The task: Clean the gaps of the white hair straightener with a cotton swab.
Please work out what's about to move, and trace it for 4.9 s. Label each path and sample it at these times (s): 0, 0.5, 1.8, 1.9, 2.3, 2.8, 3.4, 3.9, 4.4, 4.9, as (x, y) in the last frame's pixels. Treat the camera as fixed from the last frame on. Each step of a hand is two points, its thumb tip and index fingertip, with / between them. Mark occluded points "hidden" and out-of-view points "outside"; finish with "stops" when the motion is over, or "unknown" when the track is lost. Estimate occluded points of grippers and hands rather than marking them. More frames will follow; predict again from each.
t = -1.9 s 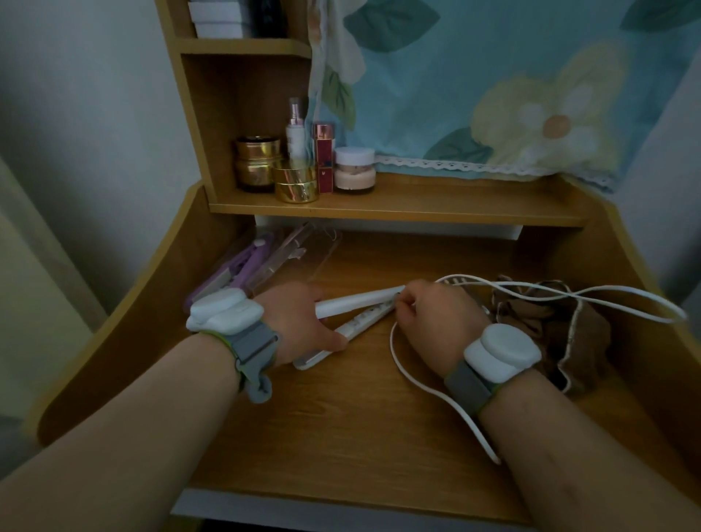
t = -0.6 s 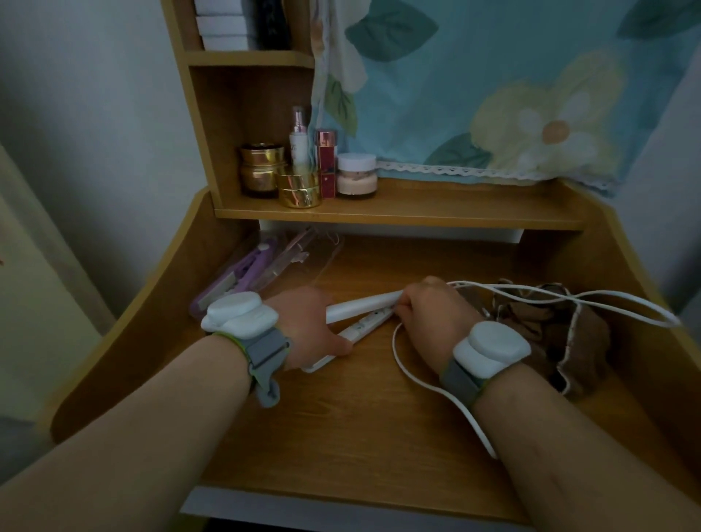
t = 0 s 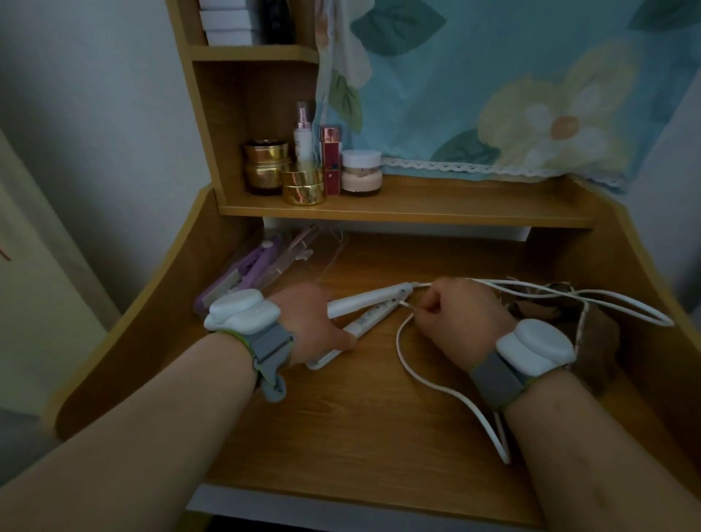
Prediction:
left hand: (358, 335)/(333, 321) (358, 334)/(334, 316) (357, 334)/(330, 317) (357, 334)/(331, 320) (360, 334)/(335, 315) (360, 332)/(336, 313) (363, 332)/(341, 305) (362, 333)/(335, 311) (364, 333)/(335, 312) (345, 352)/(336, 335)
right hand: (415, 304)/(418, 316) (402, 300)/(397, 306) (377, 314)/(376, 314) (376, 314)/(374, 314) (374, 313)/(371, 315) (380, 317)/(377, 317) (381, 312)/(384, 314) (373, 299)/(385, 300) (366, 301)/(374, 303) (378, 311)/(373, 317)

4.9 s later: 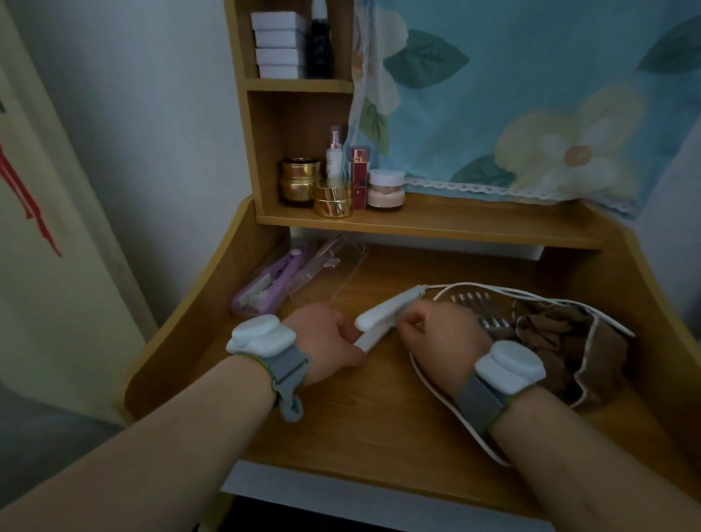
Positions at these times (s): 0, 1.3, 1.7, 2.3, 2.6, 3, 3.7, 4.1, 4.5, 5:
white hair straightener with cord: (383, 317) (384, 315) (383, 314) (386, 316) (391, 316) (391, 315) (404, 310) stops
cotton swab: hidden (369, 353) (400, 321) (410, 319) (415, 318) (435, 303) (314, 305) (72, 243) (85, 498) outside
left hand: (368, 353)/(359, 337) (365, 356)/(369, 343) (363, 355)/(365, 335) (364, 354)/(365, 335) (364, 352)/(364, 334) (362, 309)/(347, 290) (317, 269)/(311, 287) (58, 246)/(86, 261) (83, 501)/(83, 506) outside
right hand: (398, 317)/(394, 323) (370, 343)/(368, 344) (404, 312)/(401, 313) (407, 311)/(404, 317) (429, 291)/(422, 327) (442, 296)/(436, 307) (334, 331)/(331, 341) (209, 382)/(209, 391) (54, 531)/outside outside

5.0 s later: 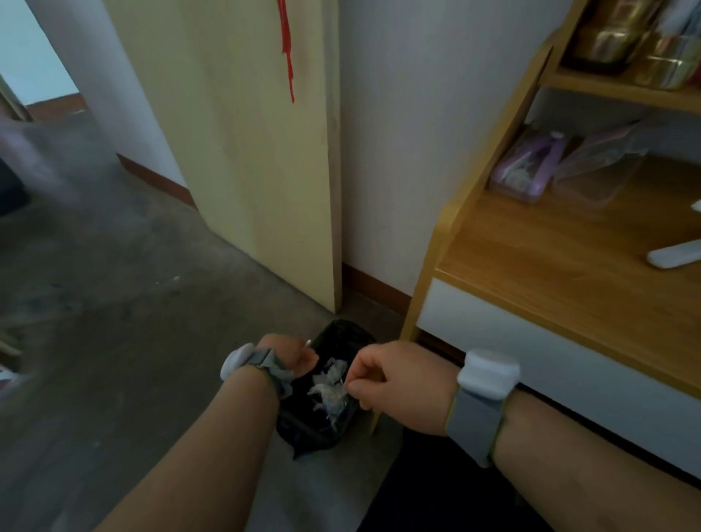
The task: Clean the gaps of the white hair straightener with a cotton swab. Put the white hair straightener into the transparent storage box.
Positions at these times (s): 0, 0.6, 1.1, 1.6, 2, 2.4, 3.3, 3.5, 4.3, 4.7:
white hair straightener with cord: (677, 252) (677, 252) (677, 252) (677, 252) outside (693, 224) outside outside outside outside
left hand: (301, 335)/(311, 345) (310, 348)/(296, 337) (400, 207)/(419, 216) outside outside outside/(676, 203) outside outside (656, 239)/(662, 232) (665, 240)/(674, 224)
right hand: (344, 375)/(340, 380) (352, 400)/(350, 408) (391, 369)/(383, 373) outside outside outside outside outside outside outside

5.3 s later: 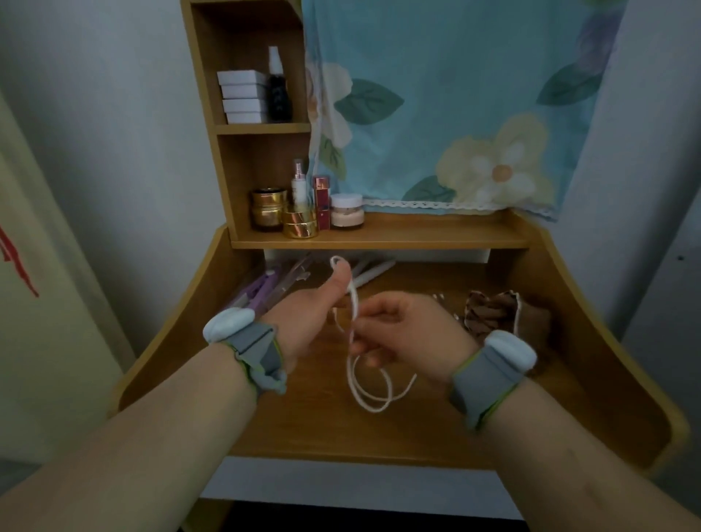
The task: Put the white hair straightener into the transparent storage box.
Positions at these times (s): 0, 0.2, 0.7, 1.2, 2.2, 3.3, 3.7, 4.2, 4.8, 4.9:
left hand: (358, 259)/(357, 304) (332, 314)/(339, 326) (321, 317)/(324, 327) (358, 285)/(355, 319) (350, 286)/(370, 301) (335, 258)/(349, 279) (345, 262)/(361, 286) (320, 230)/(331, 246) (311, 270)/(310, 287) (325, 289)/(319, 312)
right hand: (353, 323)/(347, 318) (355, 329)/(349, 324) (372, 370)/(384, 374) (350, 330)/(354, 332) (353, 308)/(356, 307) (367, 263)/(359, 270) (363, 253)/(360, 269) (346, 263)/(303, 306) (346, 349)/(348, 348) (342, 356)/(346, 352)

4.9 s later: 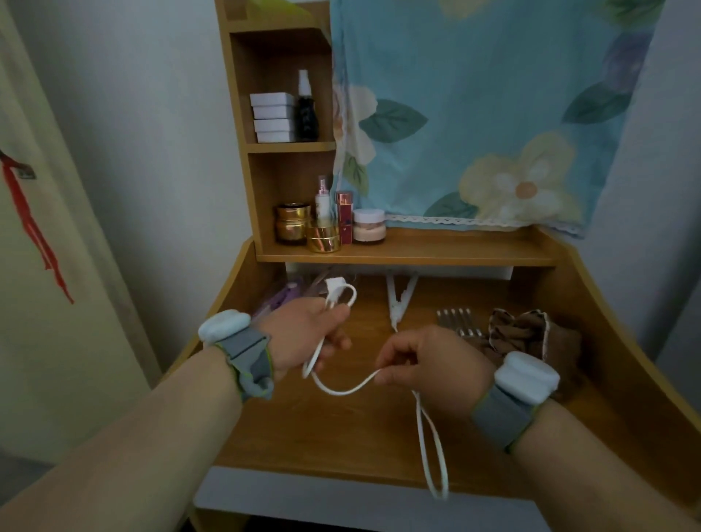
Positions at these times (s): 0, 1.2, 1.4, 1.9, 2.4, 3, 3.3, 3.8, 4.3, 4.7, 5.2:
white hair straightener with cord: (400, 301) (394, 303) (393, 300) (410, 294) (403, 301) (399, 298) (400, 297) (393, 297) (397, 298) (405, 301) (408, 315)
left hand: (351, 305)/(344, 328) (361, 365)/(351, 380) (385, 381)/(375, 392) (402, 409)/(390, 416) (368, 356)/(366, 372) (386, 357)/(394, 364) (389, 355)/(399, 365) (380, 366)/(386, 378) (409, 386)/(414, 391) (383, 401)/(388, 395) (357, 355)/(358, 358)
right hand: (367, 374)/(371, 370) (407, 328)/(403, 344) (416, 314)/(421, 321) (442, 307)/(434, 308) (406, 329)/(388, 340) (394, 347)/(391, 348) (386, 347)/(379, 343) (379, 349)/(383, 345) (407, 322)/(407, 325) (409, 343)/(417, 327) (402, 360)/(393, 373)

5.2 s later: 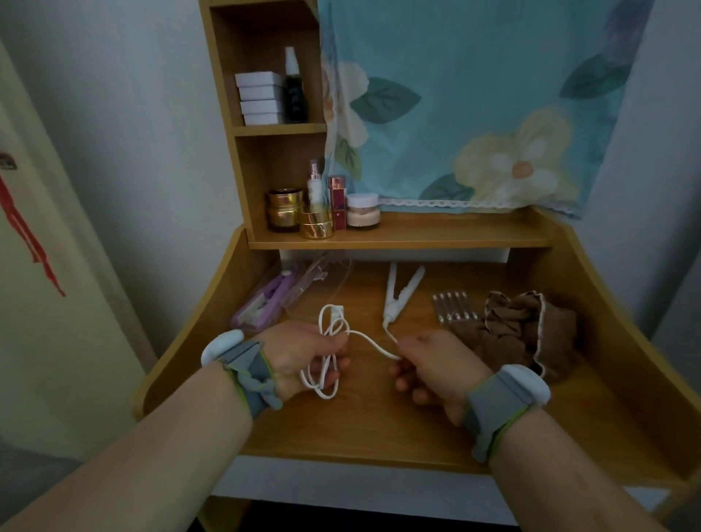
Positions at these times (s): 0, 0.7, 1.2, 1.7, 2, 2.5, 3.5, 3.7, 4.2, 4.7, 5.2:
white hair straightener with cord: (399, 296) (410, 292) (402, 307) (406, 307) (402, 302) (395, 308) (391, 312) (388, 315) (386, 311) (376, 316) (380, 318)
left hand: (352, 340)/(353, 343) (373, 316)/(385, 328) (356, 279)/(370, 287) (380, 324)/(377, 312) (385, 342)/(387, 311) (395, 360)/(387, 340) (382, 331)/(374, 358) (379, 339)/(377, 352) (403, 341)/(405, 353) (350, 312)/(347, 338) (355, 318)/(352, 341)
right hand: (397, 344)/(388, 357) (398, 326)/(396, 314) (376, 330)/(372, 329) (374, 337)/(363, 348) (365, 352)/(347, 342) (398, 326)/(396, 318) (408, 303)/(393, 308) (371, 308)/(372, 323) (378, 316)/(396, 297) (446, 311)/(444, 305) (488, 341)/(497, 311)

